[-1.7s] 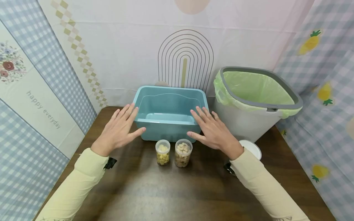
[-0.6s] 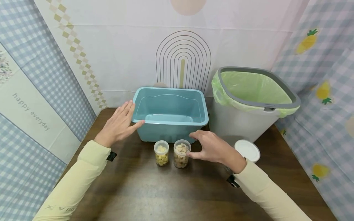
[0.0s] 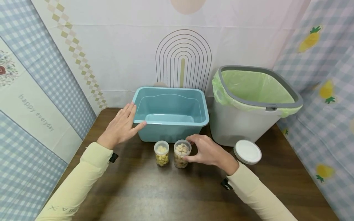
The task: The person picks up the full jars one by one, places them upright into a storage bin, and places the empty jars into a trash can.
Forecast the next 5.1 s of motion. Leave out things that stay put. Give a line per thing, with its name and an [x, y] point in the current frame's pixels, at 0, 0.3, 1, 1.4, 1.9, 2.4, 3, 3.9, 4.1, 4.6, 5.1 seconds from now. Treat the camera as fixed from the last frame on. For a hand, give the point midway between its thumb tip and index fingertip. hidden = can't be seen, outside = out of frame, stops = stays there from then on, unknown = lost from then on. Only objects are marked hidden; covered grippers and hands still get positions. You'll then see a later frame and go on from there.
clear jar of beige snack pieces: [181, 154] [181, 154] [181, 155] [181, 154] [183, 149] [185, 136] [186, 114] [178, 98] [178, 97] [179, 97] [178, 103]
right hand: [185, 150] [184, 149] [183, 150] [184, 150] [185, 146] [188, 130] [189, 107] [181, 91] [182, 90] [182, 91] [182, 95]

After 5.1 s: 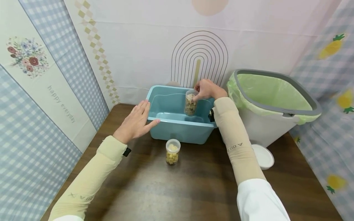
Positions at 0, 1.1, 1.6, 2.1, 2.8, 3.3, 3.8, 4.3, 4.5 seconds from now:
clear jar of beige snack pieces: [191, 103] [194, 110] [192, 115] [192, 116] stops
right hand: [195, 95] [197, 104] [196, 109] [196, 109] [199, 101] [195, 103] [187, 117] [176, 138] [174, 145]

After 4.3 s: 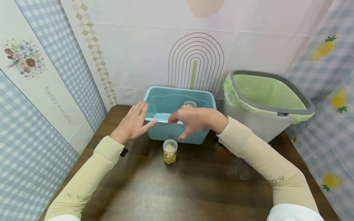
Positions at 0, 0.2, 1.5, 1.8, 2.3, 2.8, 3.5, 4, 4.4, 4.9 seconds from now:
small clear jar of yellow snack pieces: [170, 152] [170, 152] [170, 152] [171, 152] [175, 148] [178, 138] [179, 125] [180, 115] [180, 108] [184, 102]
right hand: [175, 132] [173, 138] [172, 148] [173, 148] [178, 143] [181, 133] [183, 119] [183, 108] [183, 101] [187, 96]

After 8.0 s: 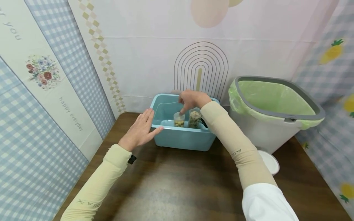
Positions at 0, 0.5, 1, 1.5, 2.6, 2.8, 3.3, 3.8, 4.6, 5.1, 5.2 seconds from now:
right hand: [181, 108] [195, 97] [216, 89] [243, 94] [302, 103] [309, 104] [310, 107] [308, 106] [307, 107] unknown

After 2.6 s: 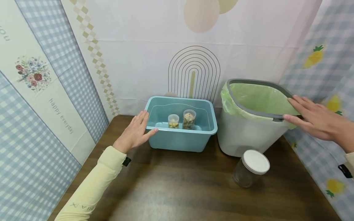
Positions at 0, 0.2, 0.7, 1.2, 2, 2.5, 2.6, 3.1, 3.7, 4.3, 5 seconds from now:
large empty clear jar with white lid: [250, 169] [250, 169] [250, 169] [250, 169] [250, 169] [250, 169] [250, 169] [250, 168] [249, 168] [245, 165] [233, 155]
right hand: [287, 106] [294, 107] [295, 109] stops

